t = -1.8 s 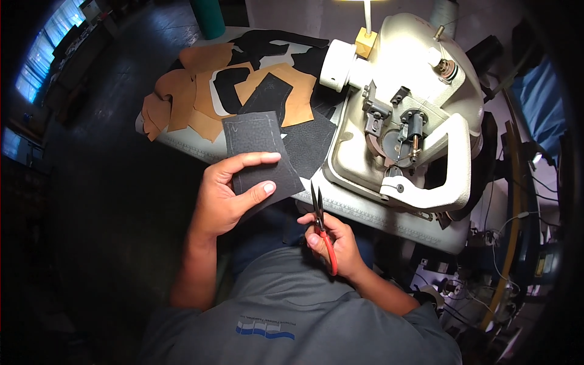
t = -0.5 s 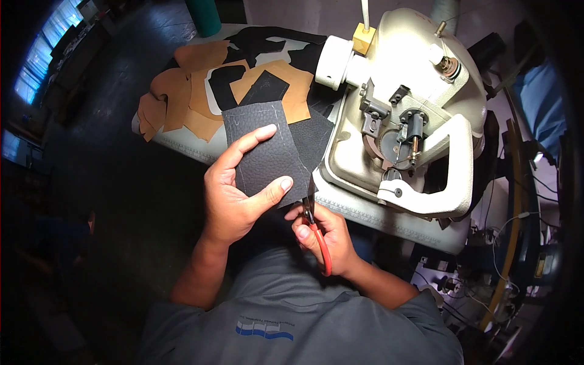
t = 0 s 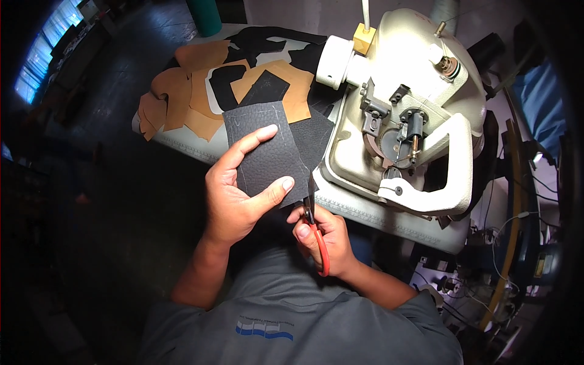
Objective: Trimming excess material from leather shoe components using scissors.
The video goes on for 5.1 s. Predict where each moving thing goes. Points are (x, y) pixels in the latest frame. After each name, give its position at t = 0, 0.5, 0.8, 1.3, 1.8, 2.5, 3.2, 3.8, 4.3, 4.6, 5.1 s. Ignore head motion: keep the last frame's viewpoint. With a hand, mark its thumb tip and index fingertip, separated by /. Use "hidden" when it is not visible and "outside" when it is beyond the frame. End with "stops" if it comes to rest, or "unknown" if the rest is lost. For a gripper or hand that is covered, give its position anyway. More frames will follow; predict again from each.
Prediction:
red-handled scissors: (313, 224) (312, 223) (311, 222) (312, 224) (313, 226) (311, 228) (313, 227) (316, 228) (318, 229) (321, 233) (325, 237)
black marked leather piece: (267, 157) (267, 156) (267, 156) (268, 157) (271, 161) (272, 163) (277, 170) (284, 176) (282, 180) (286, 185) (291, 194)
left hand: (289, 182)/(273, 133) (288, 181)/(273, 133) (289, 181)/(274, 132) (288, 183)/(278, 131) (287, 191)/(283, 134) (287, 196)/(286, 138) (293, 207)/(291, 146) (297, 207)/(298, 151) (295, 191)/(290, 143) (299, 197)/(293, 145) (302, 204)/(295, 154)

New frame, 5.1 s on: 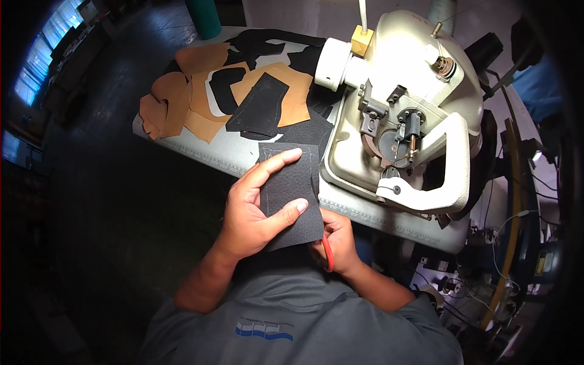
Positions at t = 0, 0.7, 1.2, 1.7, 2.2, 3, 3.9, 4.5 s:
red-handled scissors: (325, 237) (325, 248) (326, 252) (329, 259) (327, 258) (325, 212) (324, 196) (307, 225)
black marked leather piece: (290, 194) (292, 197) (294, 200) (299, 208) (297, 211) (292, 221) (247, 192) (240, 185)
left hand: (302, 204)/(294, 155) (308, 208)/(297, 158) (307, 210)/(293, 161) (311, 218)/(299, 168) (310, 221)/(298, 174) (303, 233)/(288, 180) (280, 197)/(264, 162) (283, 184)/(252, 148)
right hand: (298, 236)/(295, 214) (301, 235)/(295, 217) (303, 228)/(296, 212) (302, 226)/(298, 214) (300, 230)/(298, 216) (306, 213)/(302, 202) (296, 199)/(301, 184) (287, 229)/(285, 215)

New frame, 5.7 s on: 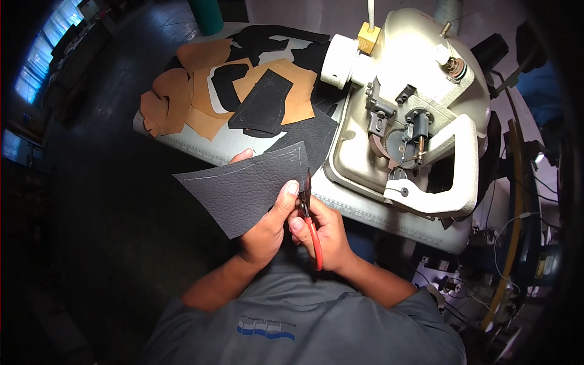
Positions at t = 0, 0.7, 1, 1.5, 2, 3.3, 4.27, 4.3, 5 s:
red-handled scissors: (308, 219) (307, 218) (307, 217) (307, 215) (308, 213) (313, 204) (304, 222) stops
black marked leather piece: (246, 188) (246, 188) (247, 187) (248, 187) (249, 186) (240, 180) (263, 133) stops
left hand: (291, 184)/(252, 153) (291, 186)/(250, 153) (291, 186)/(251, 153) (292, 186)/(252, 151) (291, 189)/(259, 154) (280, 183)/(273, 159) (276, 174)/(257, 127) (279, 174)/(258, 125) (285, 173)/(262, 127)
right hand: (287, 223)/(289, 214) (286, 222)/(292, 221) (286, 223)/(293, 223) (287, 223)/(292, 222) (290, 220)/(290, 217) (300, 206)/(295, 208) (284, 228)/(285, 217) (283, 228)/(285, 217) (281, 223)/(286, 214)

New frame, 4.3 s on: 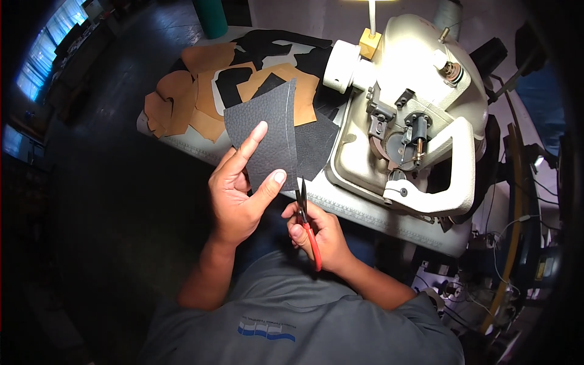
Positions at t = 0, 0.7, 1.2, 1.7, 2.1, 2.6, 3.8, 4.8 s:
red-handled scissors: (306, 224) (306, 219) (306, 218) (306, 219) (305, 217) (305, 217) (312, 222) (319, 230)
black marked leather piece: (267, 135) (270, 137) (270, 138) (271, 138) (270, 139) (273, 141) (281, 159) (289, 176)
left hand: (283, 174)/(264, 127) (289, 174)/(267, 128) (290, 175)/(268, 129) (289, 177)/(268, 131) (289, 177)/(268, 130) (293, 180)/(270, 131) (291, 178)/(279, 144) (299, 197)/(288, 158)

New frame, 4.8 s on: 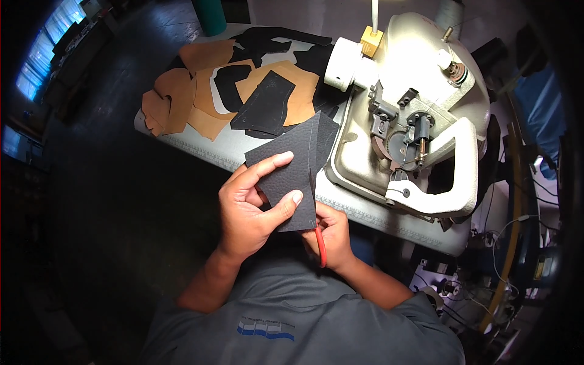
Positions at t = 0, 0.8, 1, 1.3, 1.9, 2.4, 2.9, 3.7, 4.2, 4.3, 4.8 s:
red-handled scissors: (318, 230) (323, 244) (322, 245) (322, 245) (328, 248) (326, 250) (328, 259) (329, 261) (326, 262) hidden hidden
black marked leather piece: (288, 175) (293, 181) (294, 182) (295, 183) (291, 188) (291, 191) (297, 199) (301, 205) (302, 207) stops
left hand: (299, 197)/(288, 157) (305, 205)/(294, 164) (305, 206)/(295, 165) (306, 205)/(295, 166) (298, 188)/(291, 155) (300, 192)/(292, 156) (305, 198)/(299, 164) (309, 204)/(304, 171) unknown

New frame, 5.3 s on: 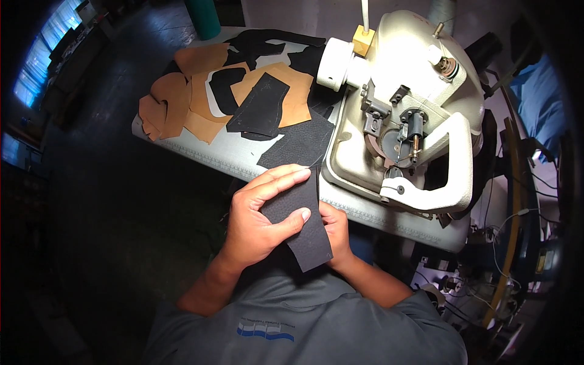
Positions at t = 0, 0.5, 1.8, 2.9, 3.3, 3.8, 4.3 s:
red-handled scissors: hidden hidden (324, 224) (327, 197) (320, 196) (317, 201) (321, 198)
black marked leather piece: (297, 211) (298, 215) (284, 188) (273, 180) (277, 176) (267, 181) (279, 174)
black marked leather piece: (259, 107) (259, 107) (263, 103) (286, 158) (274, 144) (250, 143) (246, 166)
left hand: (305, 213)/(308, 175) (308, 219)/(310, 177) (256, 120)/(242, 84) (236, 143)/(262, 122) (257, 162)/(296, 153) (240, 162)/(286, 158) (223, 166)/(298, 158)
right hand: (294, 226)/(294, 205) (295, 221)/(295, 200) (301, 222)/(308, 207) (300, 205)/(305, 197) (294, 202)/(303, 193) (293, 213)/(297, 200) (295, 209)/(300, 198)

